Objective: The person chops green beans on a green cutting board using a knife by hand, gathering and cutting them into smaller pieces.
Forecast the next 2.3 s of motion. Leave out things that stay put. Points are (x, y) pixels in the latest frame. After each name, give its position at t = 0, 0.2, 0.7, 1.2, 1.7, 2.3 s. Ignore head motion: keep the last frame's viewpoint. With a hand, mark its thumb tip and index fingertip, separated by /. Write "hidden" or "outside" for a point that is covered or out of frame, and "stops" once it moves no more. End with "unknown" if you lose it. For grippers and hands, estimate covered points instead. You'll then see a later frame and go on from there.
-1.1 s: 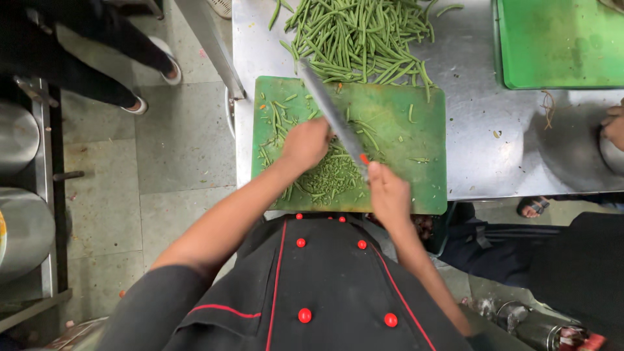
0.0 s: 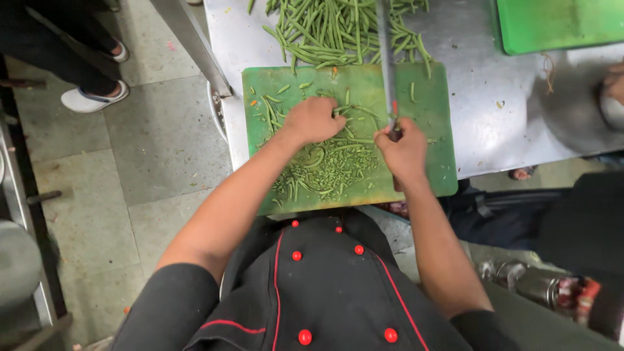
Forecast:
long kitchen knife with wooden handle: (390, 86) (398, 114) (366, 132) (356, 139) (367, 129) (325, 148)
small bunch of green beans: (338, 110) (338, 132) (335, 154) (375, 177) (353, 188) (337, 193)
left hand: (336, 123)/(325, 118) (343, 140)/(343, 140) (344, 156)/(343, 153) (383, 183)/(379, 176) (358, 172)/(358, 186) (341, 177)/(341, 186)
right hand: (379, 134)/(391, 132) (364, 146)/(378, 144) (338, 165)/(352, 163) (383, 179)/(377, 192) (389, 181)/(384, 197) (342, 205)/(354, 197)

